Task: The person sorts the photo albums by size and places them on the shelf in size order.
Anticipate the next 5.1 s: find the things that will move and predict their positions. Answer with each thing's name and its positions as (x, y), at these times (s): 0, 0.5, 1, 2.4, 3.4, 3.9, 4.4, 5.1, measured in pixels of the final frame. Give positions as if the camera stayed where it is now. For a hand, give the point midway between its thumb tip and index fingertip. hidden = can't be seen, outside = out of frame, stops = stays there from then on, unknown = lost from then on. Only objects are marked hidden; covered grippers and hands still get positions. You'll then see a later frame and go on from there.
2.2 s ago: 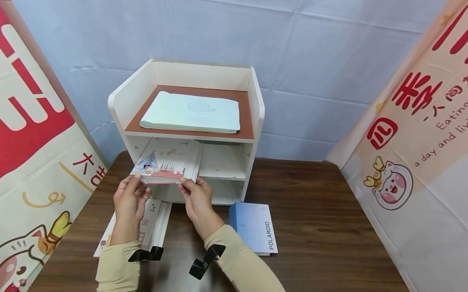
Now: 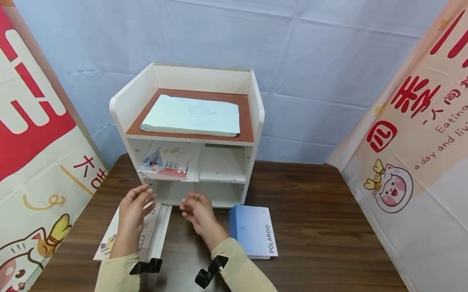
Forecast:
album stack with yellow armchair cover: (140, 231) (140, 231) (140, 231) (140, 231) (138, 231) (139, 230) (145, 230) (153, 228)
left hand: (156, 187) (154, 196) (154, 205) (126, 228) (115, 234) (119, 239) (123, 242) (132, 241)
right hand: (191, 197) (190, 214) (188, 226) (172, 240) (168, 242) (168, 241) (170, 240) (181, 241)

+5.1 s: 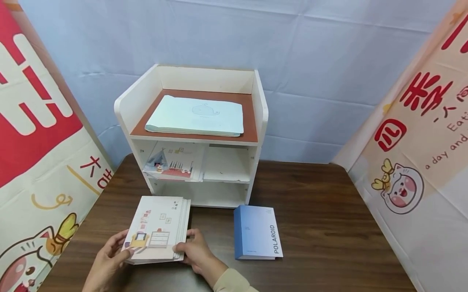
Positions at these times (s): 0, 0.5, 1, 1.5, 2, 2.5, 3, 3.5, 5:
album stack with yellow armchair cover: (157, 228) (168, 226) (178, 223) (186, 221) (197, 220) (203, 218) (211, 219) (215, 214) (219, 177)
left hand: (137, 240) (146, 240) (156, 241) (165, 240) (175, 239) (179, 239) (188, 240) (191, 235) (195, 199)
right hand: (185, 241) (196, 237) (207, 236) (217, 235) (228, 236) (234, 236) (242, 236) (247, 234) (248, 202)

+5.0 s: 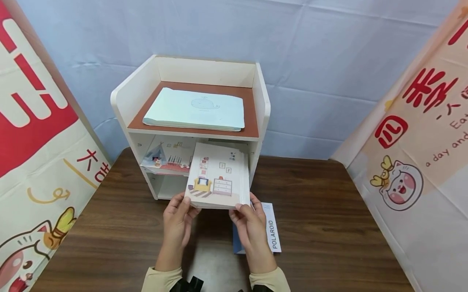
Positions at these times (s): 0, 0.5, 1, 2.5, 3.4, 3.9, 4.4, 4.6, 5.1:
album stack with yellow armchair cover: (219, 174) (220, 166) (221, 162) (222, 157) stops
left hand: (194, 195) (199, 185) (200, 178) (205, 174) (206, 190) (213, 201) (221, 213) (225, 218) (233, 225)
right hand: (247, 198) (249, 187) (249, 181) (248, 176) (243, 192) (240, 206) (241, 216) (245, 221) (253, 227)

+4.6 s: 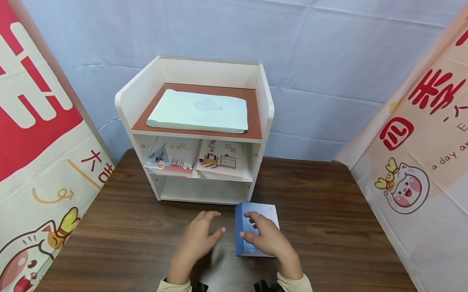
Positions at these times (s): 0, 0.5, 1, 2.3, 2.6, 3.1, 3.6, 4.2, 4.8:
blue Polaroid album: (257, 229) (257, 229) (257, 229) (258, 228) (258, 228) (259, 229) (252, 228) (240, 223) (230, 219)
left hand: (227, 220) (235, 227) (240, 231) (248, 238) (247, 239) (245, 240) (238, 239) (225, 236) (214, 233)
right hand: (248, 223) (256, 229) (264, 235) (283, 235) (284, 239) (283, 241) (277, 242) (266, 239) (255, 234)

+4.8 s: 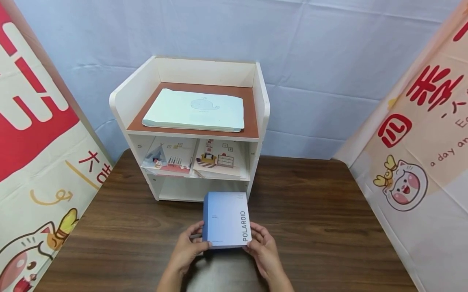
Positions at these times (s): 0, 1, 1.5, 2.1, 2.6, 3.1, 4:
blue Polaroid album: (227, 219) (220, 207) (220, 202) (224, 198) (226, 195) stops
left hand: (213, 232) (206, 219) (207, 215) (212, 207) (213, 201) stops
right hand: (254, 233) (245, 222) (244, 217) (247, 210) (249, 206) stops

